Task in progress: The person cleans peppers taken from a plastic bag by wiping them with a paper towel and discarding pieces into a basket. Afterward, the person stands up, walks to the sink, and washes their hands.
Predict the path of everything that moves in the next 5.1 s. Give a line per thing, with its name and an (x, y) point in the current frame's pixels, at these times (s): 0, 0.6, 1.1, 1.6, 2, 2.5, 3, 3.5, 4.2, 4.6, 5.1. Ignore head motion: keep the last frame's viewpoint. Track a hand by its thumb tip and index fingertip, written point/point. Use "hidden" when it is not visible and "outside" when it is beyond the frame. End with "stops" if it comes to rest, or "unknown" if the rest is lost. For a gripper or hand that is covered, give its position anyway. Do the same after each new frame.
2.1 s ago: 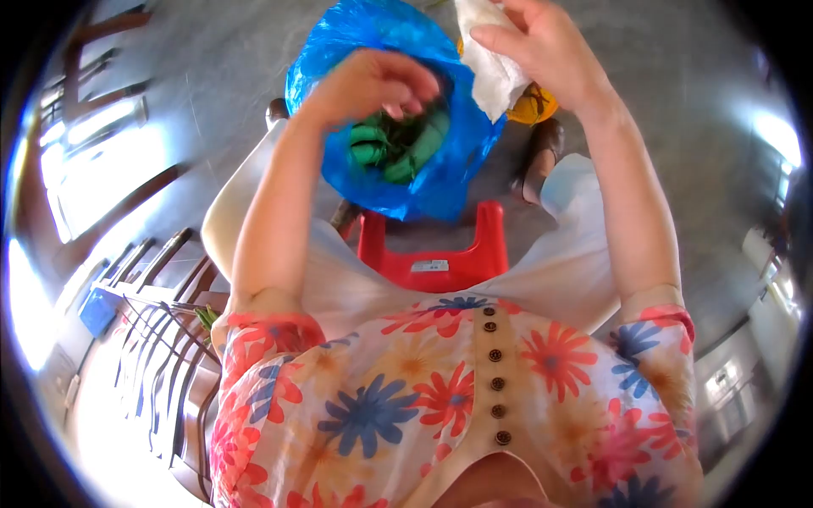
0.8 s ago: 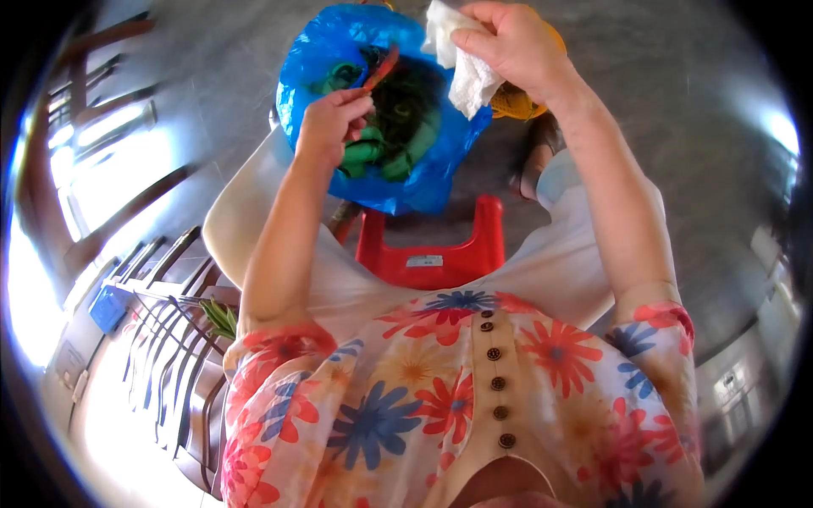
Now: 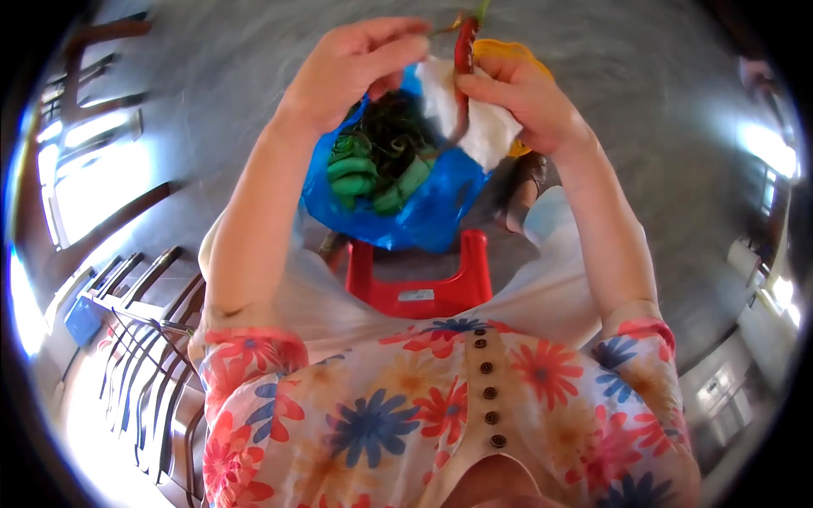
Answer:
white paper towel: (473, 117) (483, 135) (478, 154) (506, 115) (498, 114) (486, 117) (474, 106) (415, 136) (382, 144) (376, 150) (402, 148)
red chili pepper: (464, 66) (453, 62) (424, 33) hidden hidden hidden hidden hidden hidden hidden hidden
green chili pepper: hidden hidden hidden hidden hidden hidden hidden (386, 117) (370, 110) (359, 106) (359, 77)
left hand: (418, 45)/(431, 37) (452, 0)/(457, 5) (433, 6)/outside (327, 135)/(331, 129) (329, 143)/(329, 130) (346, 151)/(347, 138) (346, 129)/(337, 126) (373, 121)/(370, 116) (358, 93)/(333, 121) (367, 87)/(338, 120) (324, 58)/(346, 64)
right hand: (464, 80)/(447, 84) (472, 92)/(459, 111) (465, 122)/(468, 133) (511, 65)/(508, 93) (496, 64)/(492, 87) (486, 74)/(485, 90) (473, 70)/(485, 89) (436, 141)/(408, 129) (390, 139)/(394, 125) (375, 129)/(384, 121) (395, 119)/(396, 129)

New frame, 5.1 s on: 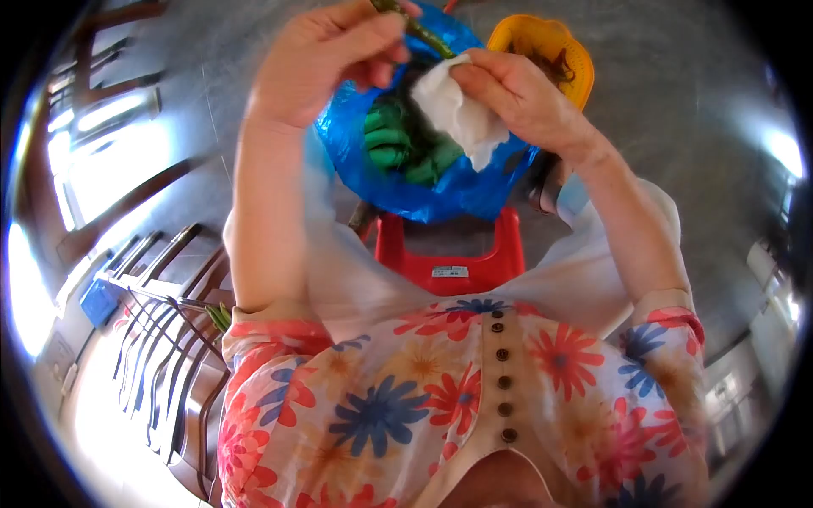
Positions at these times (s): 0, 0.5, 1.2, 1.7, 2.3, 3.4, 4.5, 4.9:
white paper towel: (460, 109) (466, 98) (469, 203) (481, 221) (461, 213) (459, 120) (485, 102) (480, 100)
green chili pepper: (417, 30) (376, 29) outside hidden hidden hidden hidden hidden
long orange-red chili pepper: hidden hidden hidden hidden hidden (480, 104) (425, 59) (431, 69)
left hand: (383, 4)/(403, 16) outside (483, 7)/(473, 12) (363, 114)/(366, 101) (361, 114)/(356, 107) (435, 109)/(445, 79) (412, 76)/(414, 62) (427, 81)/(428, 62)
right hand: (455, 77)/(451, 90) (469, 62)/(454, 81) (466, 185)/(466, 188) (483, 206)/(488, 211) (472, 202)/(484, 208) (458, 104)/(459, 99) (472, 72)/(459, 83) (471, 78)/(460, 75)

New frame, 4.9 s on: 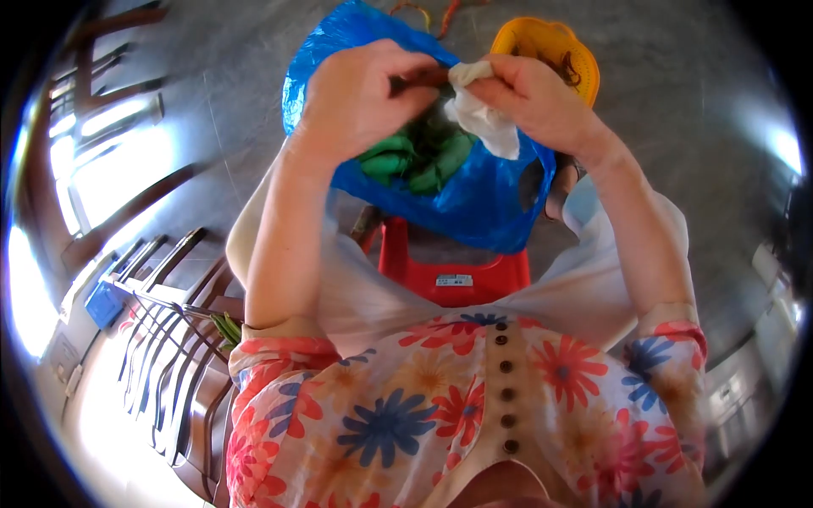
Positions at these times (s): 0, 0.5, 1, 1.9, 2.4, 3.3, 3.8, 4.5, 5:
white paper towel: (481, 109) (483, 81) (483, 67) (495, 42) (431, 148) hidden hidden (555, 59) (489, 56)
long orange-red chili pepper: (429, 77) (431, 55) (445, 72) (429, 37) (443, 9) hidden hidden hidden hidden
bent red chili pepper: hidden hidden hidden (392, 133) (413, 84) hidden hidden hidden hidden
left hand: (426, 90)/(427, 70) (433, 80)/(435, 56) (445, 87)/(446, 69) (408, 52)/(415, 49) (432, 37)/(442, 20) (506, 44)/(495, 27) (351, 169)/(346, 175) (362, 157)/(358, 154) (466, 77)/(470, 63)
right hand: (472, 87)/(460, 83) (480, 61)/(473, 53) (499, 32)/(486, 37) (535, 6)/(509, 26) (443, 104)/(424, 122) (682, 17)/(654, 3) (631, 18)/(598, 7) (595, 10)/(563, 2) (504, 70)/(478, 62)

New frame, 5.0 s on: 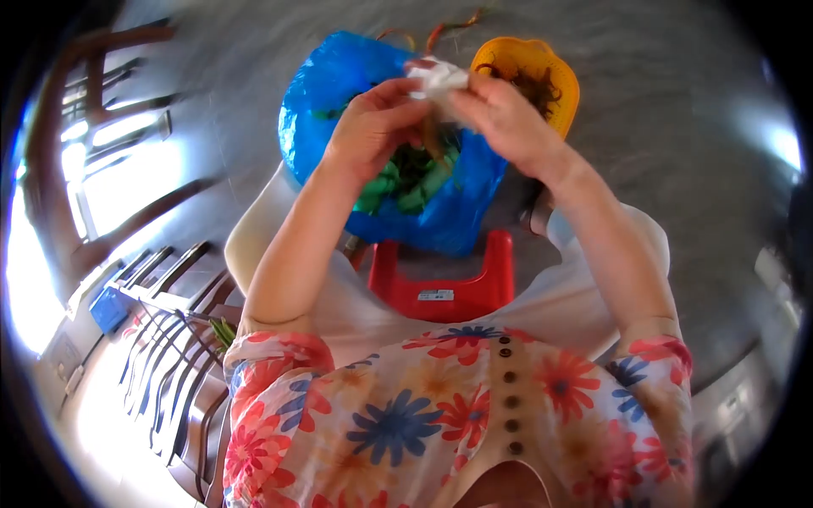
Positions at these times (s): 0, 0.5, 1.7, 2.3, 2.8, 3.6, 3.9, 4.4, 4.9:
white paper towel: (438, 81) (416, 54) (399, 117) (395, 112) (419, 103) (438, 89) (446, 98) (545, 58) (556, 75)
curled red chili pepper: (429, 127) (403, 97) (394, 105) (368, 82) (398, 95) (408, 86) (417, 91) (397, 49) hidden
left hand: (422, 102)/(429, 88) (387, 94)/(406, 76) (371, 74)/(380, 72) (322, 61)/(321, 50) (388, 106)/(385, 86) (404, 111)/(398, 93) (405, 112)/(405, 98) (421, 65)/(412, 51) (438, 109)/(441, 110)
right hand: (450, 93)/(431, 88) (420, 61)/(433, 58) (394, 96)/(400, 97) (414, 95)/(394, 91) (431, 82)/(414, 78) (451, 62)/(431, 70) (442, 63)/(431, 75) (591, 10)/(565, 10) (622, 15)/(601, 11)

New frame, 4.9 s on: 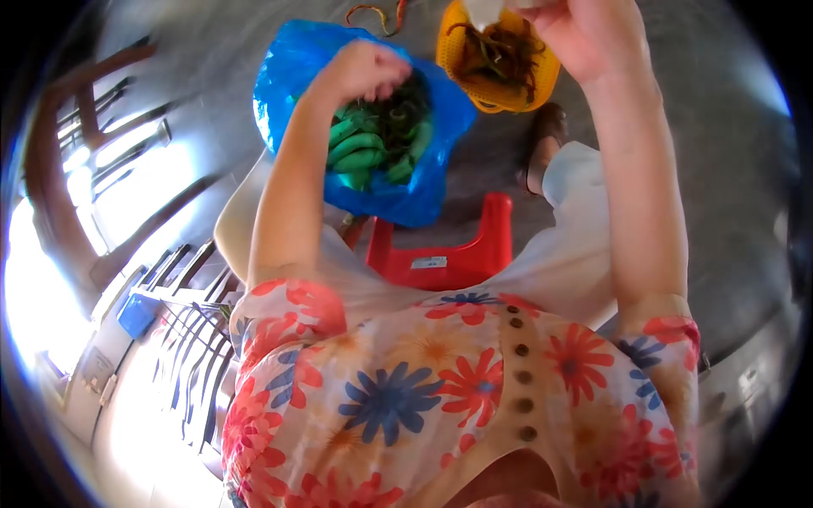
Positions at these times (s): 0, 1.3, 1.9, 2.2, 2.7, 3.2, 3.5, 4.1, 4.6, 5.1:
white paper towel: (485, 11) (348, 63) (337, 68) (345, 82) (351, 136) (335, 104) (373, 125) (392, 60) (366, 68) (385, 69)
wavy dark green chili pepper: hidden hidden (355, 63) (378, 86) (374, 144) (347, 94) (367, 60) (360, 41) (353, 52) (375, 70)
left hand: (397, 75)/(404, 75) (362, 81)/(374, 80) (310, 67)/(315, 59) (324, 86)/(331, 78) (337, 106)/(339, 98) (308, 90)/(310, 75) (325, 100)/(334, 82) (327, 71)/(317, 50) (326, 71)/(311, 52) (360, 87)/(361, 59)
right hand: outside (362, 72)/(368, 56) (339, 31)/(336, 46) (352, 66)/(338, 62) (342, 116)/(348, 117) (344, 76)/(324, 67) (351, 77)/(339, 73) (389, 42)/(367, 38) (372, 33)/(356, 51) (366, 46)/(363, 47)

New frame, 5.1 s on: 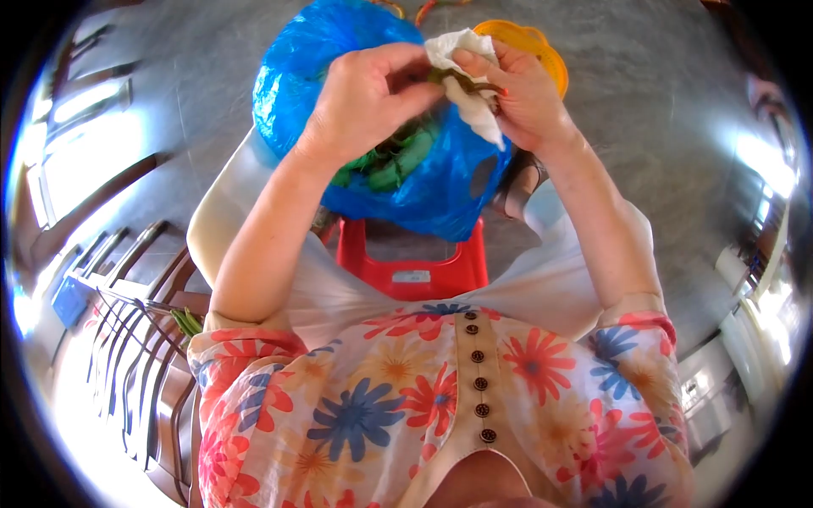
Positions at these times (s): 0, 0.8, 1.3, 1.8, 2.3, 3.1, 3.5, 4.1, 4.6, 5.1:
white paper towel: (467, 81) (464, 94) (549, 47) (608, 63) (585, 54) (442, 123) (447, 130) (477, 121) (478, 114) (467, 130)
wavy dark green chili pepper: (455, 79) (422, 53) (417, 29) hidden hidden hidden hidden hidden hidden hidden
dark red chili pepper: hidden hidden hidden hidden hidden (413, 77) (416, 89) (418, 41) (409, 54) (388, 45)
left hand: (433, 89)/(437, 62) (409, 62)/(425, 44) (406, 37)/(409, 15) (476, 35)/(474, 22) (419, 99)/(418, 98) (408, 87)/(412, 71) (399, 84)/(393, 82) (380, 28)/(390, 26) (378, 22)/(386, 19) outside
right hand: (465, 53)/(446, 51) (455, 67)/(442, 67) (574, 11)/outside (647, 22)/(629, 1) (611, 25)/(585, 9) (426, 95)/(420, 112) (442, 95)/(424, 116) (471, 74)/(442, 90) (471, 69)/(444, 85) (462, 94)/(445, 103)

